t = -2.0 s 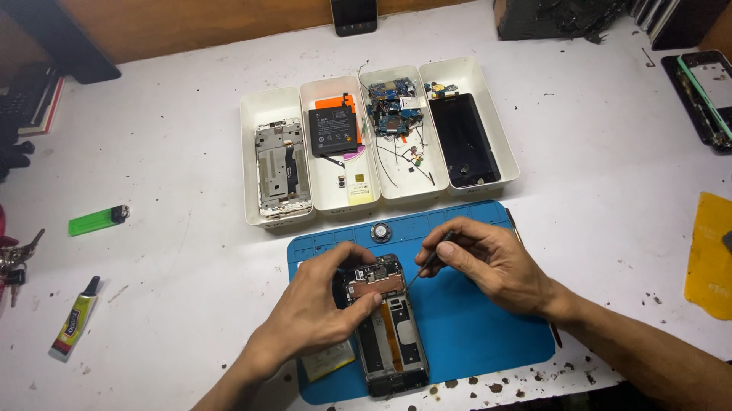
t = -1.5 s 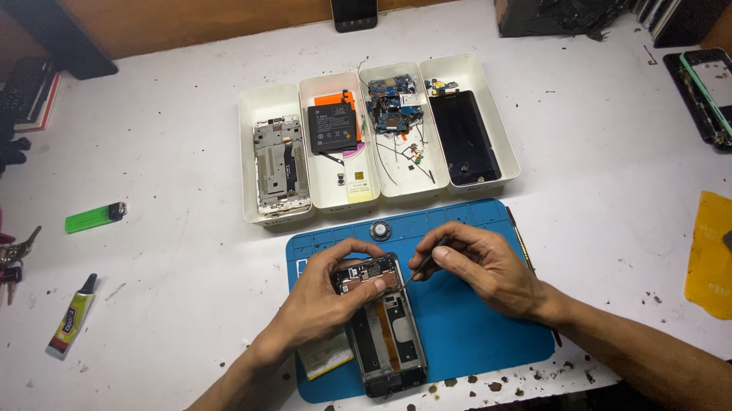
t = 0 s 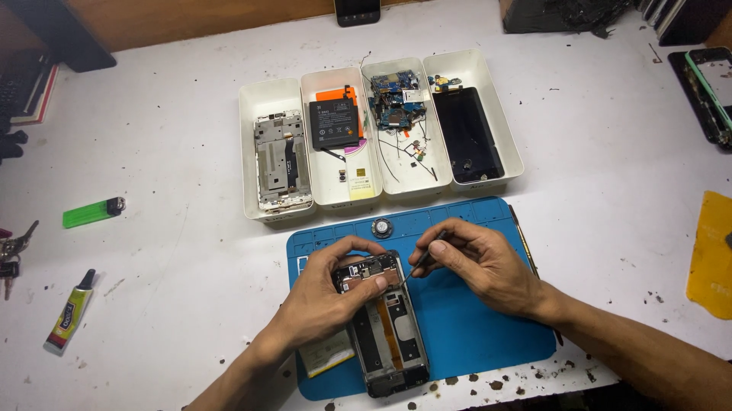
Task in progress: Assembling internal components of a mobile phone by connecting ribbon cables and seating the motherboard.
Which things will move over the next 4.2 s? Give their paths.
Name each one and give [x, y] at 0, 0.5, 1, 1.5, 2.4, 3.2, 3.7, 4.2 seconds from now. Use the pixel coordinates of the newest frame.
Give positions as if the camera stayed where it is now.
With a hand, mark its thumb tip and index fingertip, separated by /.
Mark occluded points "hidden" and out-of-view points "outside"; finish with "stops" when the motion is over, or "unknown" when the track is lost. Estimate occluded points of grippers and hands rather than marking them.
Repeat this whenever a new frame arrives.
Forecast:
opened phone chassis with copper-shielded motherboard and orange ribbon cable: [385, 324] [385, 325] [389, 325] [392, 329] [391, 328] [392, 326] [398, 329] [400, 331]
small black precision screwdriver: [427, 253] [427, 254] [426, 259] [425, 260] [431, 252] [431, 274] stops
left hand: [386, 277]/[388, 255] [388, 278]/[388, 256] [391, 280]/[387, 258] [396, 281]/[393, 262] stops
right hand: [434, 250]/[417, 249] [434, 249]/[417, 248] [435, 254]/[418, 252] [435, 255]/[419, 254] [442, 244]/[425, 247] [430, 286]/[421, 271] stops

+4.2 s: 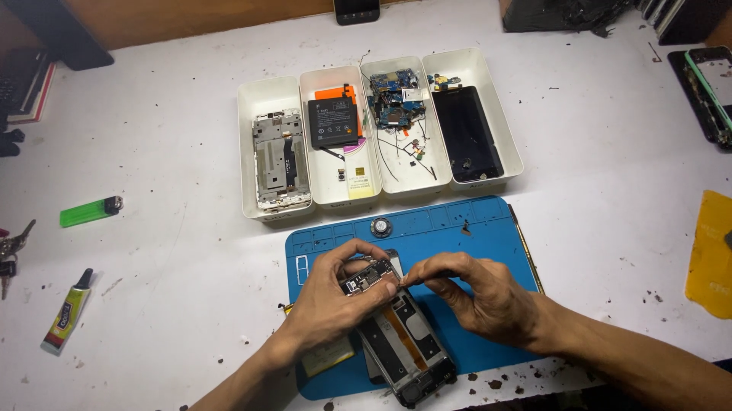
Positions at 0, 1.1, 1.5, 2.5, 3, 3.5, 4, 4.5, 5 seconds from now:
opened phone chassis with copper-shielded motherboard and orange ribbon cable: [399, 330] [400, 331] [407, 327] [417, 314] stops
right hand: [427, 289]/[421, 271] [431, 293]/[416, 278] [424, 300]/[416, 288] [409, 297]/[403, 276] [409, 283]/[402, 267] [403, 294]/[400, 277] [403, 295]/[397, 268] [411, 287]/[403, 273] [411, 283]/[404, 268]

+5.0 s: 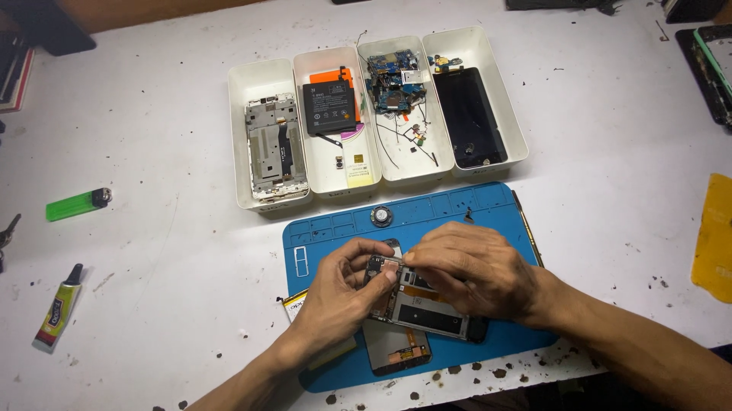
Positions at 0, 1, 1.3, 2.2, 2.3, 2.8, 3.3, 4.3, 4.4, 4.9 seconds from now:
left hand: [397, 270]/[396, 257] [397, 336]/[391, 259] [401, 336]/[388, 268] [383, 334]/[376, 274] [383, 334]/[376, 274] [381, 333]/[379, 274] [380, 333]/[379, 276] [392, 274]/[389, 237] [393, 274]/[388, 237] [388, 272]/[384, 235]
right hand: [415, 273]/[408, 258] [411, 274]/[401, 257] [405, 270]/[393, 252] [399, 277]/[390, 262] [399, 276]/[390, 264] [396, 281]/[389, 268] [393, 278]/[392, 264] [391, 266]/[383, 268] [389, 267]/[383, 269] [388, 273]/[372, 267]

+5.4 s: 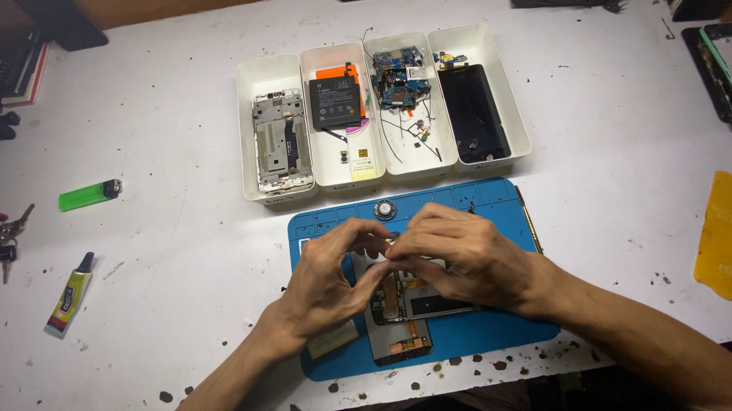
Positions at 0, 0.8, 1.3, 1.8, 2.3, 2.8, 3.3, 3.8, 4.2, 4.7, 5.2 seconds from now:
small black precision screwdriver: hidden hidden hidden hidden hidden hidden hidden [419, 248] [424, 203] [423, 212] [422, 220]
left hand: [393, 262]/[392, 233] [389, 264]/[390, 227] [386, 267]/[394, 231] [388, 266]/[393, 227] [390, 265]/[390, 229] [389, 264]/[392, 237] [389, 266]/[390, 226] [385, 269]/[394, 229] [333, 229]/[375, 220] [341, 231]/[384, 224] [342, 232]/[384, 221]
right hand: [394, 258]/[384, 260] [398, 258]/[380, 263] [391, 258]/[378, 258] [392, 262]/[374, 251] [398, 256]/[381, 259] [394, 255]/[388, 253] [395, 258]/[379, 259] [403, 258]/[393, 252] [442, 210]/[432, 202] [432, 210]/[422, 206] [426, 224]/[420, 216]

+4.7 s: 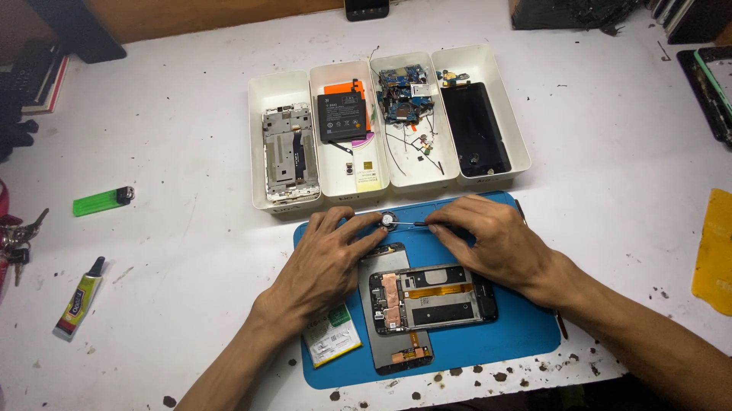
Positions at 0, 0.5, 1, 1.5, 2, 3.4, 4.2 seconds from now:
left hand: [345, 241]/[387, 235] [346, 242]/[387, 232] [359, 247]/[393, 231] [356, 249]/[394, 232] stops
right hand: [434, 222]/[424, 218] [428, 236]/[422, 228] [427, 238]/[421, 230] [431, 236]/[429, 230] stops

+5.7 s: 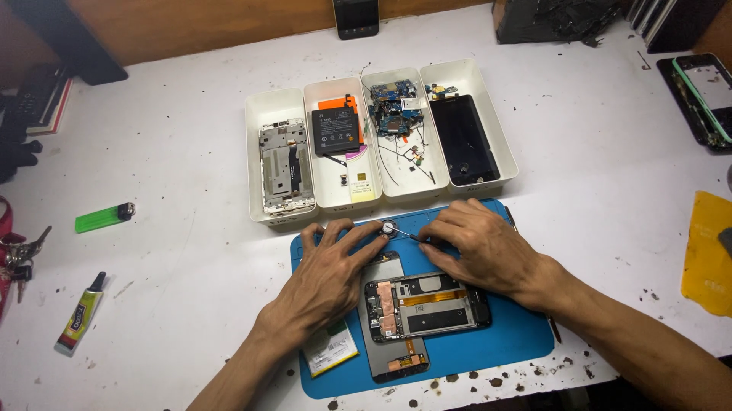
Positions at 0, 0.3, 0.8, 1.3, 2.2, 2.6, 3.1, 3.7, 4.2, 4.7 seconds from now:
small black precision screwdriver: [422, 239] [422, 238] [423, 241] [421, 240] [423, 239] [436, 242] [419, 244] [410, 260] [408, 262] hidden
left hand: [349, 260]/[386, 241] [349, 261]/[387, 242] [348, 261]/[388, 242] [347, 262]/[388, 241] [348, 260]/[387, 241] [352, 261]/[389, 240] [346, 286]/[373, 280] [349, 291]/[378, 291] [348, 291]/[377, 291] [352, 277]/[373, 271]
right hand: [424, 244]/[422, 239] [424, 242]/[422, 238] [425, 244]/[424, 240] [423, 239]/[421, 237] [427, 241]/[427, 239] [426, 247]/[414, 243] [416, 241]/[404, 239] [400, 261]/[391, 260] [400, 261]/[389, 259] [394, 271]/[376, 264]

